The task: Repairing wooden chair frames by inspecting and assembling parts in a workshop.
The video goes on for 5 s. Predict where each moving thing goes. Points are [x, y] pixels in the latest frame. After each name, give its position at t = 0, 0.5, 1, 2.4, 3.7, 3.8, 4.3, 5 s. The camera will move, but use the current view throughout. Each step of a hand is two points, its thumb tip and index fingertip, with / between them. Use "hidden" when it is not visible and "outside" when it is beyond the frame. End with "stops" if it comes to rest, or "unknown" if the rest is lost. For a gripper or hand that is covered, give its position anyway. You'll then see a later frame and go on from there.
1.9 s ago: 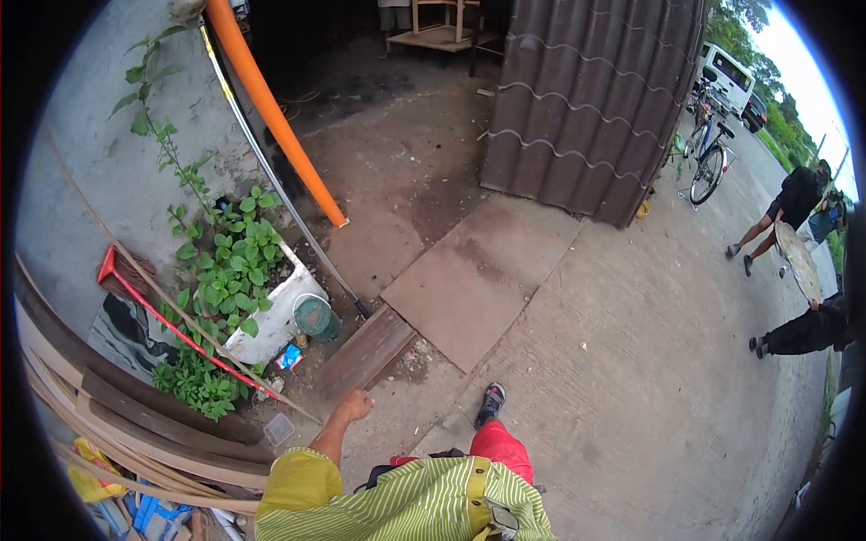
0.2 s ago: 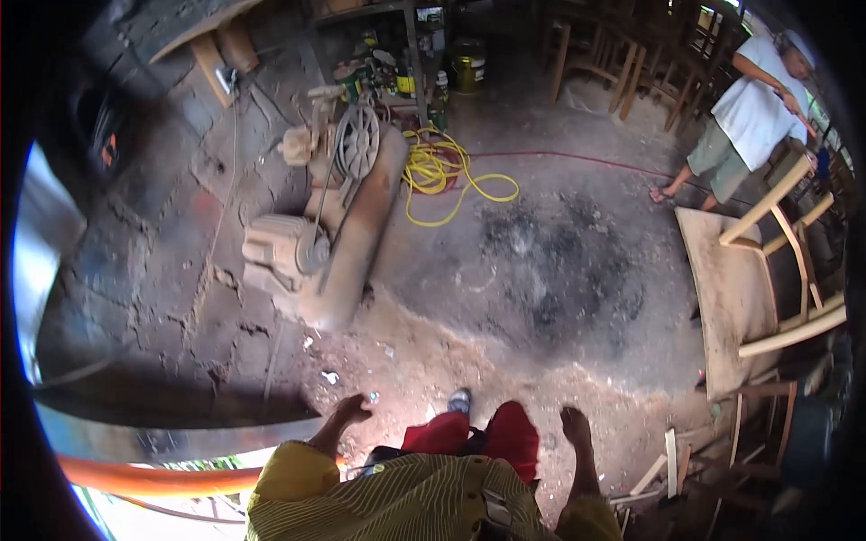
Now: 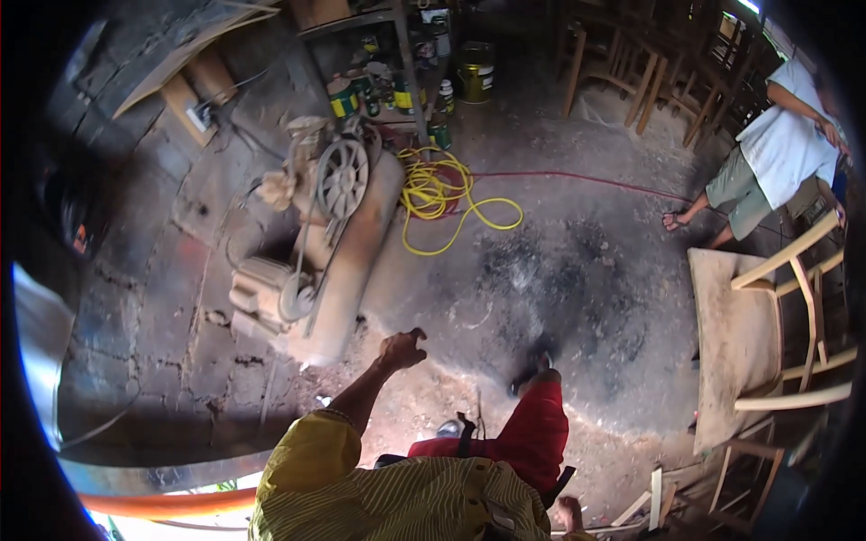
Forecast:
orange and black pliers: hidden hidden hidden outside outside [493, 3] [499, 13] [512, 20]
left hand: [419, 358]/[418, 341] [444, 317]/[434, 314] [495, 163]/[490, 170] [536, 96]/[535, 99] [499, 4]/[493, 5] [505, 7]/[500, 9] [507, 16]/[511, 18] [523, 22]/[524, 25]
right hand: [556, 500]/[558, 500] [651, 260]/[649, 262] [642, 208]/[645, 215] outside outside outside [496, 5]/[500, 9] [510, 12]/[517, 16]

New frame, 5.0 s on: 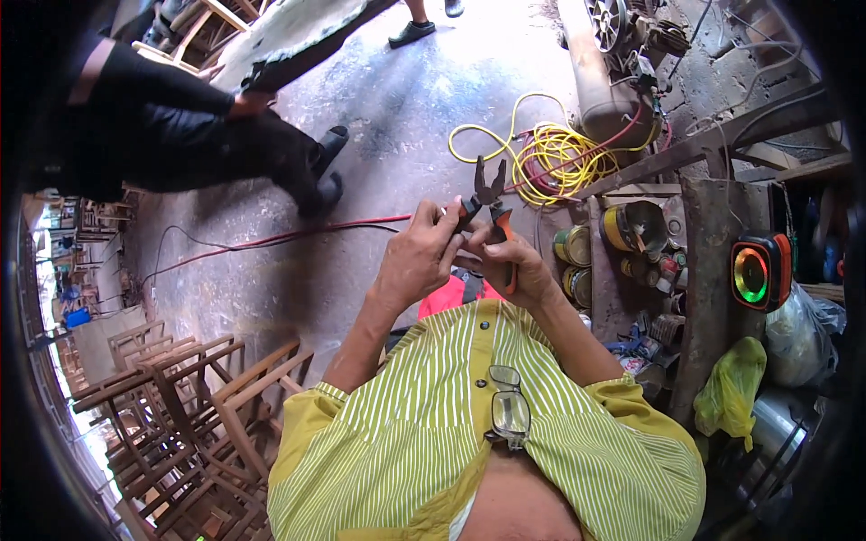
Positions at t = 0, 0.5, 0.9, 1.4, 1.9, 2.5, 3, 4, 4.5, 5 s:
orange and black pliers: [489, 199] [542, 184] [535, 169] [545, 179] [527, 154] [533, 116] [554, 54] outside outside outside
left hand: [459, 241]/[458, 203] [390, 278]/[382, 284] [442, 330]/[440, 340] [443, 323]/[444, 332] [437, 329]/[445, 330] [324, 248]/[330, 253] [368, 159]/[374, 163] outside outside outside
right hand: [498, 243]/[478, 236] [536, 203]/[532, 199] [538, 183]/[535, 186] [554, 194]/[552, 194] [540, 166]/[541, 164] [531, 123]/[537, 129] [554, 59]/[560, 64] [548, 13]/[553, 21] outside outside

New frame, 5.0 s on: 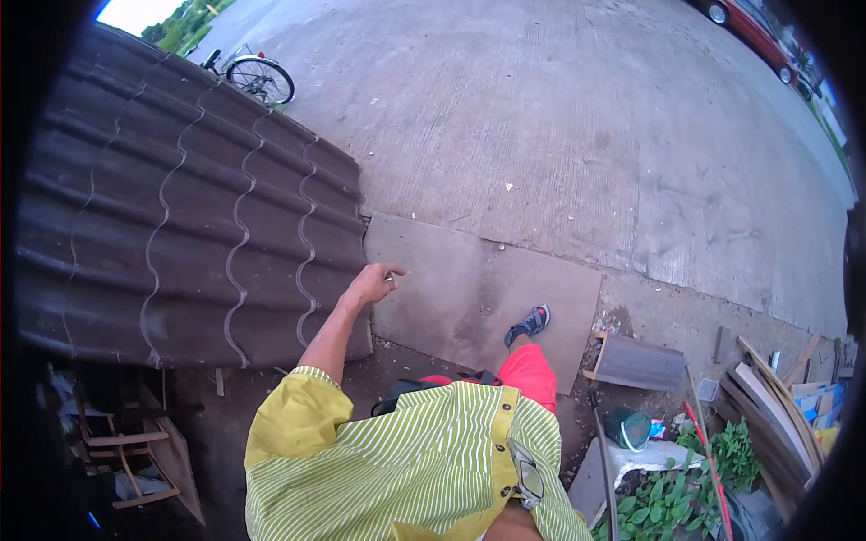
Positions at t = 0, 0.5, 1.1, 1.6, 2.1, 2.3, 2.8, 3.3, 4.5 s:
orange and black pliers: [620, 390] [702, 234] [702, 264] [771, 199] [772, 211] [798, 221] [816, 242] [828, 265] hidden
left hand: [397, 284]/[401, 272] [469, 256]/[470, 255] [655, 86]/[655, 87] [688, 100]/[686, 101] [764, 117]/[763, 116] [766, 125]/[764, 124] [799, 151]/[797, 151] [823, 183]/[821, 183] [842, 229]/[841, 229]
right hand: [579, 463]/[581, 461] [698, 246]/[702, 244] [712, 258]/[711, 268] [769, 196]/[768, 202] [775, 207]/[771, 214] [798, 216]/[796, 222] [816, 236]/[815, 242] [828, 259]/[827, 264] unknown

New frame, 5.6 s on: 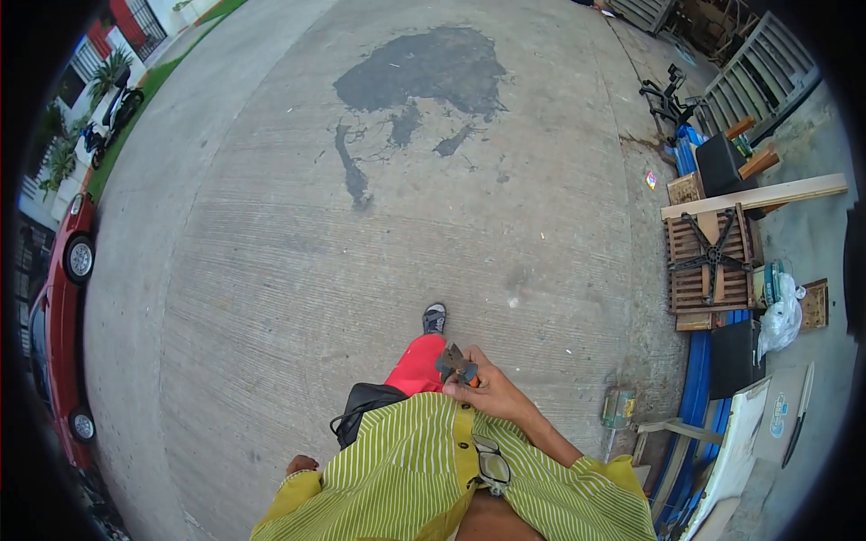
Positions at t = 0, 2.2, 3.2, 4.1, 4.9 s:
orange and black pliers: [459, 368] [647, 8] [689, 37] [737, 23] [738, 56]
left hand: [325, 448]/[323, 452] [566, 7]/[565, 8] [639, 21]/[638, 21] [677, 34]/[675, 35] [703, 46]/[702, 47]
right hand: [453, 384]/[459, 378] [644, 7]/[642, 7] [686, 35]/[685, 36] [736, 25]/[735, 24] [737, 54]/[736, 55]

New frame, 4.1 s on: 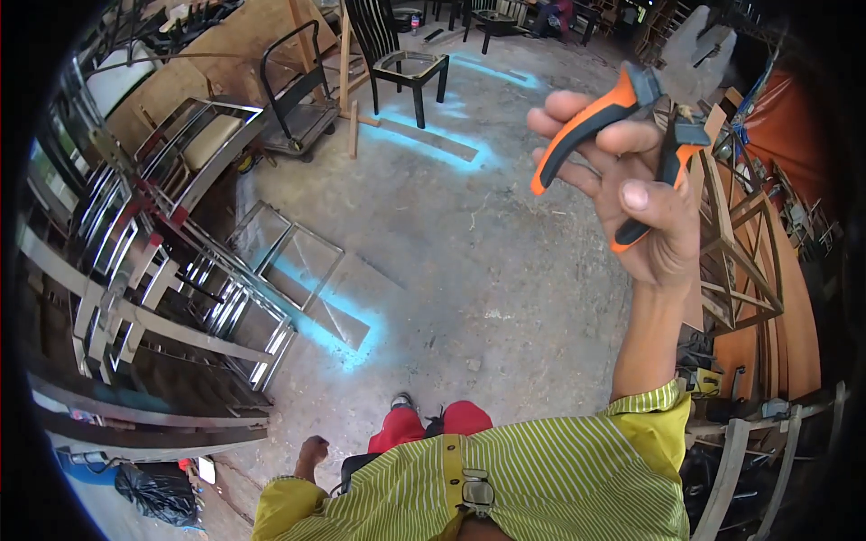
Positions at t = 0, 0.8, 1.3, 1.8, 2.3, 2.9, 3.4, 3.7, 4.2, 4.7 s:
orange and black pliers: [647, 124] [481, 150] [456, 115] [449, 89] [525, 112] [532, 77] [562, 64] [557, 55] [547, 25] [541, 24]
left hand: [327, 449]/[325, 447] [361, 271]/[362, 275] [383, 132]/[385, 135] [413, 56]/[413, 59] [405, 93]/[406, 97] [440, 71]/[439, 72] [481, 32]/[481, 33] [486, 40]/[486, 41] [489, 19]/[488, 22] [507, 17]/[507, 20]
right hand: [640, 206]/[613, 146] [484, 148]/[481, 153] [456, 109]/[459, 110] [448, 84]/[451, 87] [528, 137]/[535, 144] [531, 85]/[534, 90] [561, 76]/[563, 78] [555, 58]/[557, 60] [541, 14]/[542, 16] [535, 12]/[537, 14]

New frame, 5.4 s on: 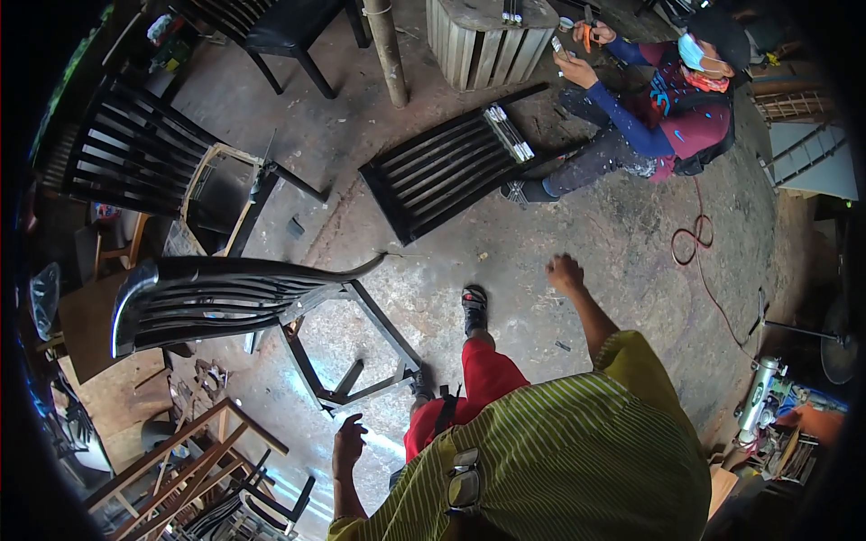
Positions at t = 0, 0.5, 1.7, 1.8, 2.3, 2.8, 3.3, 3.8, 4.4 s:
black slat-back chair frame without seat: [304, 298] [304, 298] [304, 298] [304, 298] [304, 298] [289, 302] stops
left hand: [359, 428]/[362, 418] [384, 406]/[390, 404] [318, 423]/[320, 419] [317, 414]/[319, 414] [337, 321]/[339, 322] [332, 394]/[336, 391] [330, 394]/[332, 388] [332, 387]/[335, 384] [331, 373]/[333, 372]
right hand: [548, 266]/[555, 263] [478, 418]/[479, 415] [318, 430]/[325, 420] [317, 421]/[323, 413] [405, 421]/[410, 414] [364, 407]/[363, 406] [357, 401]/[358, 402] stops

